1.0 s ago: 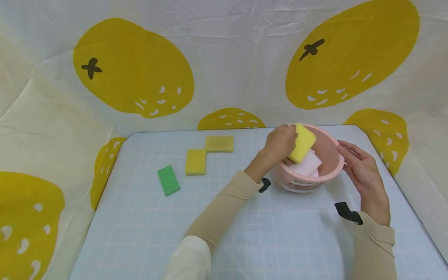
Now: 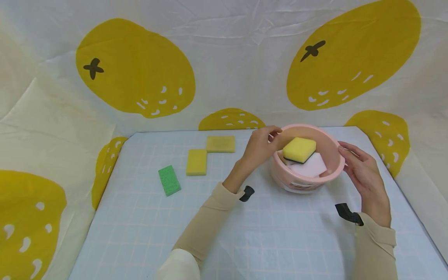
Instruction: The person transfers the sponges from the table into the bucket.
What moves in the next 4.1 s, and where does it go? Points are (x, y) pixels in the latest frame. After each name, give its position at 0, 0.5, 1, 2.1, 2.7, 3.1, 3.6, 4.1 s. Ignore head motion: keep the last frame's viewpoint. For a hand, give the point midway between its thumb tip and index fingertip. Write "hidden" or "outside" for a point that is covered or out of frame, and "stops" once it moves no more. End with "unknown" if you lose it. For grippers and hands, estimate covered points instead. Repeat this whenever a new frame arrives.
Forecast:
left hand: (281, 134) (259, 137) (238, 141) (192, 155) (190, 162) (190, 164) (190, 161) (196, 156)

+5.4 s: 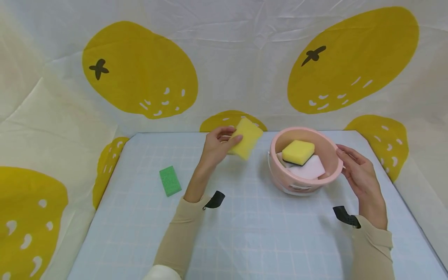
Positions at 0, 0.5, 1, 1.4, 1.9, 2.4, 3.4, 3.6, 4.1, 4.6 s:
thick yellow sponge: (245, 138) (272, 137) (299, 143) (314, 154) (315, 165) (313, 165) stops
left hand: (238, 134) (265, 130) (294, 136) (312, 147) (317, 161) (303, 152) (250, 145) (236, 147) (209, 155) (183, 163)

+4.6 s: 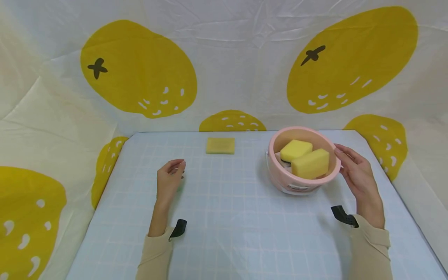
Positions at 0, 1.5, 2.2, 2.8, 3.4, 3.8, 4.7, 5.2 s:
green sponge: hidden (170, 178) (176, 176) (190, 165) (209, 153) (226, 146) (269, 133) (282, 140)
left hand: (182, 163) (165, 179) (168, 176) (182, 165) (202, 152) (220, 145) (264, 130) (281, 135)

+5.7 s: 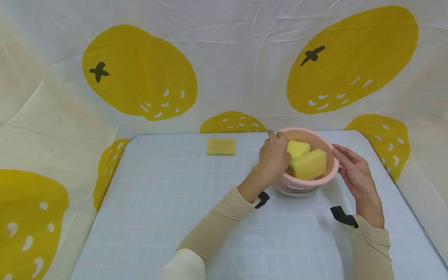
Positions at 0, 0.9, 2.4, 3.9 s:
left hand: (283, 147) (281, 146) (236, 132) (222, 141)

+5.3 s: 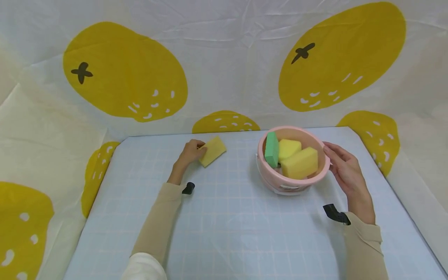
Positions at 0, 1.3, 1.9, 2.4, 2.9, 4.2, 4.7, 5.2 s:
dull yellow sponge: (211, 151) (224, 138) (241, 129) (258, 125) (280, 123) (307, 136) (308, 145) (305, 146)
left hand: (204, 146) (216, 138) (232, 128) (251, 123) (274, 121) (300, 136) (302, 152) (298, 147)

